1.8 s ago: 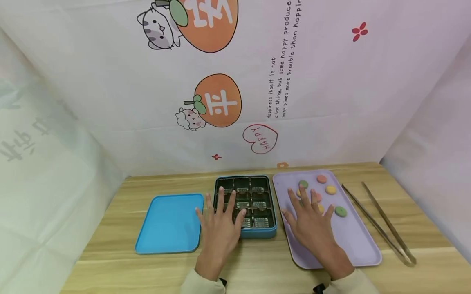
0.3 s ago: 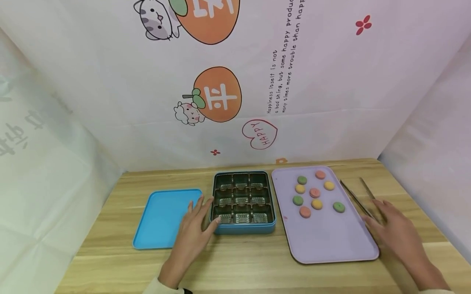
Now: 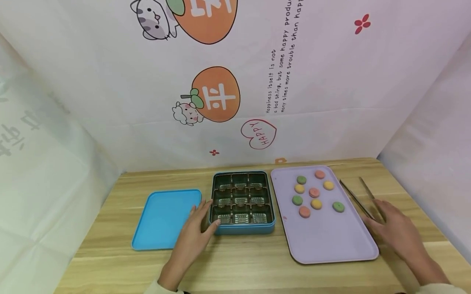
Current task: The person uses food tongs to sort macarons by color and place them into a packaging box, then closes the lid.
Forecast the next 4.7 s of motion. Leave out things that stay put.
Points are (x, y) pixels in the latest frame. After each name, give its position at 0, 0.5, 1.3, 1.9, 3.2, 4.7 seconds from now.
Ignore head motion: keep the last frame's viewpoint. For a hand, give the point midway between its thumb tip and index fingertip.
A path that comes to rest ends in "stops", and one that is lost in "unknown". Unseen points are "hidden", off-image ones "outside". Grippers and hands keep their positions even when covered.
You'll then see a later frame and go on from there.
metal food tongs: (375, 213) (375, 213) (376, 215) (378, 213) (356, 207) (352, 204)
right hand: (373, 208) (379, 211) (382, 216) (384, 213) (365, 213) (360, 209)

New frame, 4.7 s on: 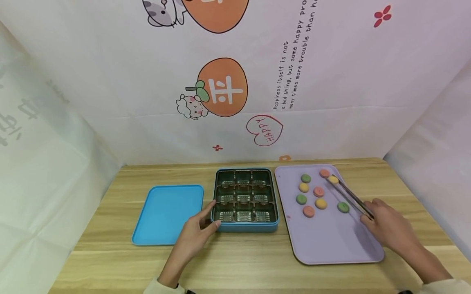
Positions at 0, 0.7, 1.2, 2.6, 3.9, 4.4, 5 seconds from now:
metal food tongs: (361, 207) (340, 202) (310, 208) (258, 226) (256, 224) (264, 225) (280, 221)
yellow macaron: (333, 180) (310, 174) (278, 183) (228, 210) (224, 218) stops
right hand: (366, 211) (347, 212) (317, 216) (270, 231) (268, 229) (275, 228) (293, 230)

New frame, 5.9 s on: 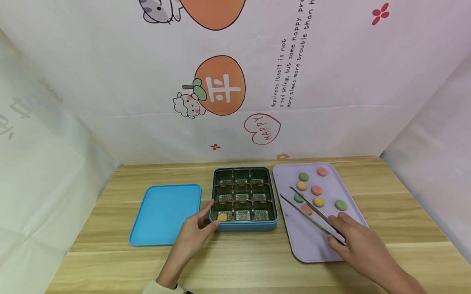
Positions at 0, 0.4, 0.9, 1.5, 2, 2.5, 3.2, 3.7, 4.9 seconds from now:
metal food tongs: (320, 220) (333, 221) (341, 221) (344, 223) (344, 223) (344, 224) (342, 223) (337, 217) (292, 210)
yellow macaron: (319, 202) (319, 202) (319, 202) (319, 202) (319, 202) (317, 200) (315, 198) (309, 192) (263, 188)
right hand: (331, 230) (344, 231) (353, 230) (356, 232) (357, 233) (356, 232) (354, 231) (350, 227) (305, 218)

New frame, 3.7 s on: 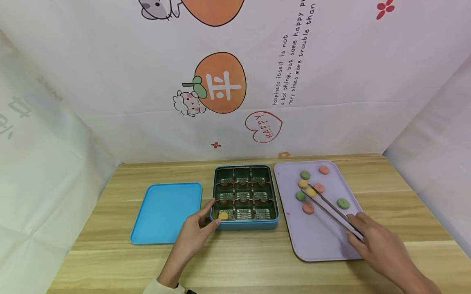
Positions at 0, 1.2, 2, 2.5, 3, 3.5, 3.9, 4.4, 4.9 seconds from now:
metal food tongs: (339, 216) (294, 209) (269, 210) (258, 206) (254, 207) stops
yellow macaron: (311, 191) (264, 187) (239, 191) (229, 190) (227, 189) (225, 191) (226, 191) (227, 193) (224, 197)
right hand: (352, 226) (306, 217) (280, 215) (269, 210) (266, 210) stops

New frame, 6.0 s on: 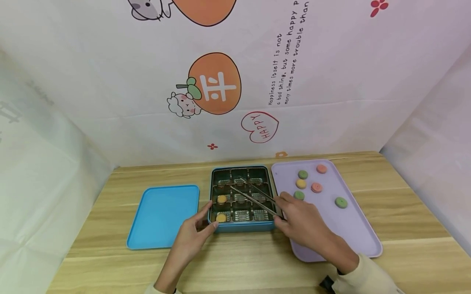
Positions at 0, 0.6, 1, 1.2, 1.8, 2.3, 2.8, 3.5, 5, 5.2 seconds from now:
metal food tongs: (266, 203) (285, 199) (297, 198) (305, 199) (317, 200) (323, 202) (326, 203) (325, 203) (316, 197) (309, 195)
yellow macaron: (301, 184) (301, 184) (301, 184) (301, 184) (301, 184) (301, 184) (301, 184) (300, 184) (289, 175) (281, 173)
right hand: (280, 209) (296, 207) (310, 206) (315, 208) (328, 210) (334, 211) (335, 211) (334, 211) (327, 207) (319, 204)

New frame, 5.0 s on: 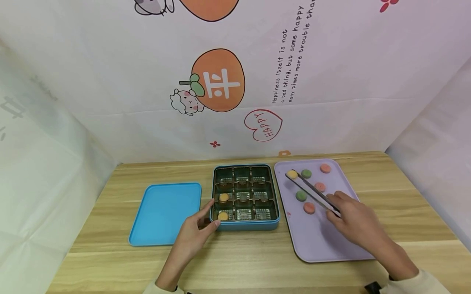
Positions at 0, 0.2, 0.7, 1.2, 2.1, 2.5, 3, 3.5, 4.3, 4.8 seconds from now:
metal food tongs: (320, 197) (312, 194) (287, 189) (261, 189) (249, 189) (251, 187) (251, 188) (255, 188) (284, 191) (312, 198)
yellow macaron: (292, 174) (284, 172) (258, 168) (235, 172) (224, 174) (225, 179) stops
right hand: (330, 207) (322, 204) (299, 197) (275, 196) (261, 193) (261, 193) (262, 194) (267, 194) (297, 200) (322, 209)

